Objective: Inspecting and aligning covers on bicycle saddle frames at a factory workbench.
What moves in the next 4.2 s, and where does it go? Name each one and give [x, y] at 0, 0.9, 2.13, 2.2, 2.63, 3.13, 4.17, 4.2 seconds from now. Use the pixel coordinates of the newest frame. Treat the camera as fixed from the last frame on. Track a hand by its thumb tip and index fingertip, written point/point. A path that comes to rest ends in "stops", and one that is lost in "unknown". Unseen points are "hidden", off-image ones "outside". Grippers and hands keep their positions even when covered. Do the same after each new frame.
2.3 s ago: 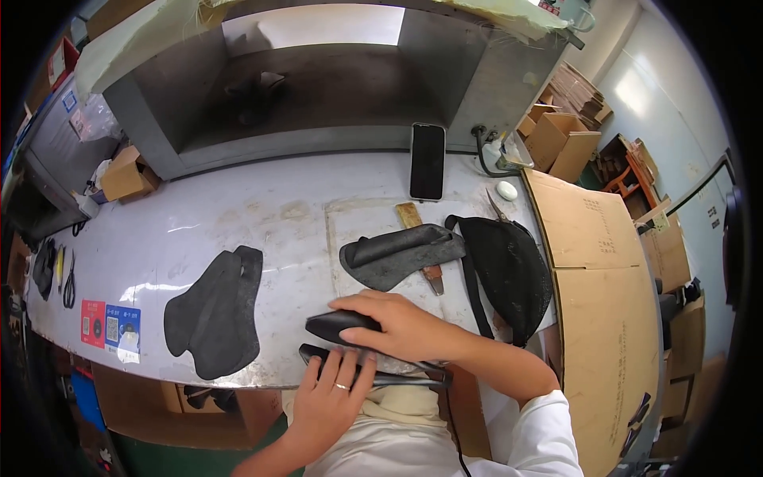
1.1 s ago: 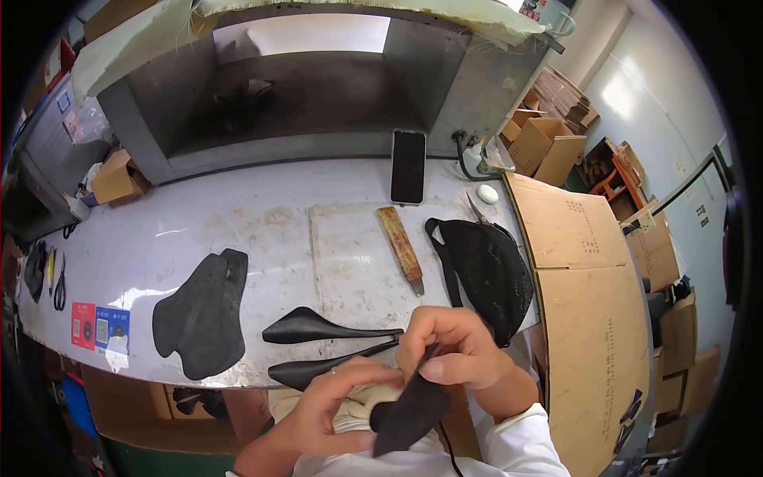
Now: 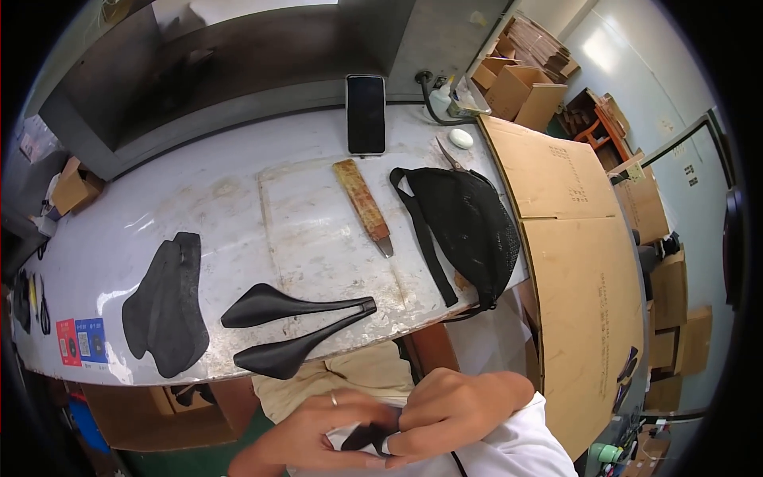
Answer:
black split saddle shell: [290, 317] [290, 317] hidden hidden hidden hidden [320, 359] [319, 357]
black saddle cover: [367, 436] [344, 388] [293, 322] [293, 321] [287, 322] [284, 318] [269, 394] [271, 392]
left hand: [377, 462]/[381, 407] [291, 415]/[280, 405] [269, 374]/[227, 321] [266, 375]/[224, 322] [262, 377]/[220, 325] [270, 369]/[213, 339] [354, 442]/[370, 435] [360, 440]/[376, 433]
right hand: [402, 458]/[402, 441] [383, 410]/[381, 397] [374, 312]/[385, 313] [373, 312]/[384, 313] [369, 312]/[382, 313] [366, 307]/[376, 301] [355, 387]/[353, 354] [359, 386]/[360, 351]

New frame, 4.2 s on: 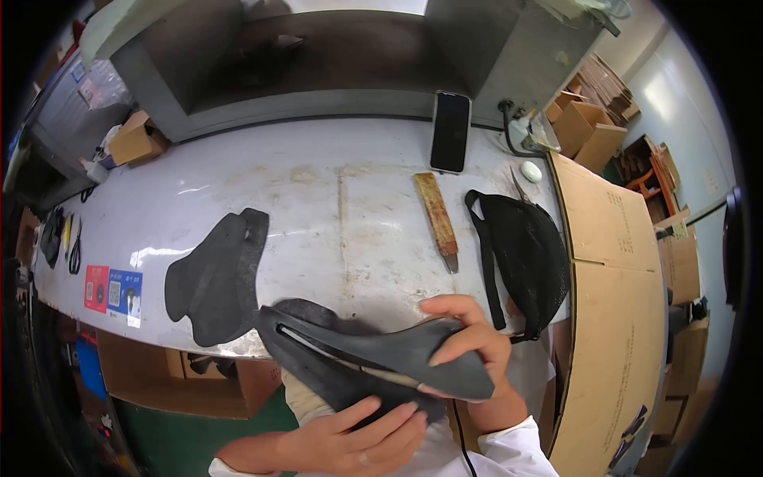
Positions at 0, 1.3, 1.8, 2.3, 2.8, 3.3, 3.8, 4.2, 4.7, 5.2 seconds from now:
black split saddle shell: [384, 355] [503, 346] [475, 334] [496, 370] [489, 357] [478, 350] [480, 358] [475, 347] [412, 364] [417, 369]
black saddle cover: [334, 382] [526, 364] [498, 372] [503, 396] [497, 380] [493, 365] [483, 376] [479, 359] [421, 370] [425, 364]
left hand: [397, 442]/[415, 437] [367, 383]/[375, 377] [361, 387]/[367, 380] [381, 409]/[387, 395] [379, 406]/[382, 401] [374, 403]/[392, 375] [370, 410]/[390, 386] [379, 414]/[392, 389] [378, 351]/[355, 291] [377, 352]/[363, 304]
right hand: [419, 389]/[431, 356] [434, 379]/[428, 369] [408, 398]/[391, 383] [405, 407]/[408, 398] [432, 418]/[418, 408] [417, 393]/[409, 391] [428, 409]/[418, 388] [421, 383]/[398, 373] [379, 420]/[366, 405] [384, 399]/[377, 369]

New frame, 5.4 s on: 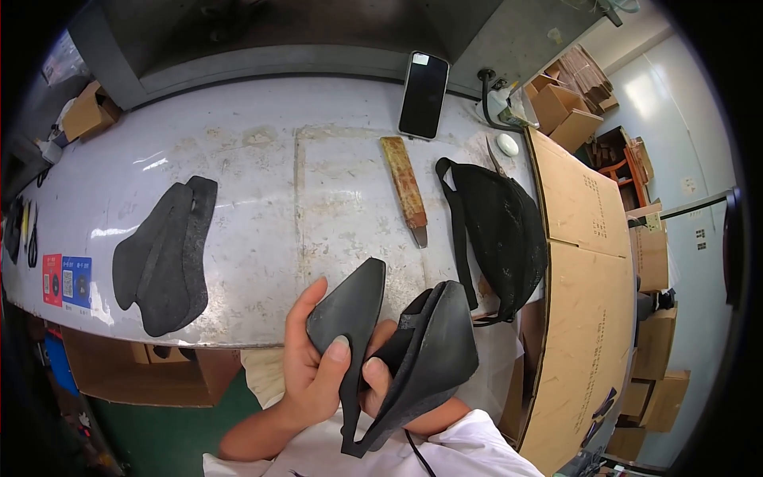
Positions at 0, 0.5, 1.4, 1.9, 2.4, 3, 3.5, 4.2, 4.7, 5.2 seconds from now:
black split saddle shell: [384, 355] [376, 353] [355, 395] [356, 417] [359, 412] [333, 341] [348, 353] [354, 375] [371, 378] [365, 405]
black saddle cover: [399, 346] [390, 359] [373, 418] hidden hidden [380, 335] [357, 347] [375, 389] [387, 395] [394, 406]
left hand: [340, 342]/[318, 284] [330, 343]/[309, 283] [340, 413]/[345, 328] [360, 407]/[365, 366] [368, 413]/[366, 380] [332, 369]/[255, 286] [341, 384]/[264, 318] [290, 388]/[257, 318] [343, 402]/[336, 321] [348, 414]/[369, 370]
right hand: [357, 371]/[356, 335] [372, 383]/[358, 338] [382, 387]/[396, 375] [371, 406]/[387, 391] [377, 429]/[394, 398] [436, 349]/[410, 341] [356, 390]/[359, 378] [398, 342]/[364, 333] [379, 380]/[372, 379] [395, 380]/[362, 376]

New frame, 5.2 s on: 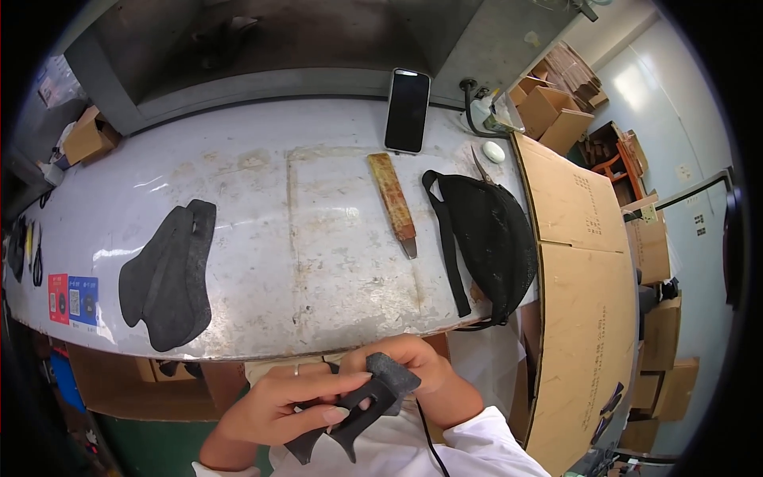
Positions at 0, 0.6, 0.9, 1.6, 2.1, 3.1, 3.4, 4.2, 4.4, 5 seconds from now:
black split saddle shell: [360, 408] [360, 417] [364, 418] [368, 397] [371, 398] [374, 367] [377, 368] [370, 356] [356, 338] [355, 337]
black saddle cover: [387, 408] hidden hidden [353, 414] [358, 414] [366, 422] [367, 425] [365, 356] [351, 341] [352, 341]
left hand: [344, 416]/[361, 375] [340, 420]/[365, 381] [345, 421]/[370, 384] [333, 410]/[346, 369] [336, 413]/[352, 376] [329, 404]/[331, 356] [328, 404]/[332, 365] [344, 411]/[342, 349] [315, 380]/[290, 321] [324, 383]/[301, 328]
right hand: [387, 383]/[356, 381] [369, 392]/[375, 380] [367, 397]/[370, 388] [349, 410]/[346, 383] [356, 402]/[357, 389] [346, 413]/[316, 385] [349, 421]/[316, 391] [357, 404]/[319, 360] [351, 405]/[313, 355] [340, 406]/[316, 329]

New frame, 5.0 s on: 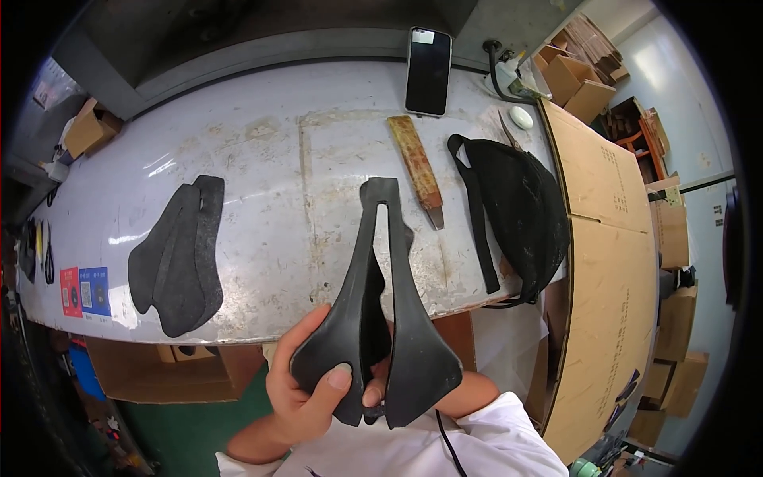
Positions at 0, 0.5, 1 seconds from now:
black split saddle shell: [378, 320] [356, 288] [309, 281]
black saddle cover: [374, 324] [347, 274] [295, 269]
left hand: [343, 372]/[317, 310] [330, 351]/[284, 286] [290, 348]/[219, 291]
right hand: [361, 397]/[335, 310] [359, 364]/[367, 389] [356, 365]/[378, 397]

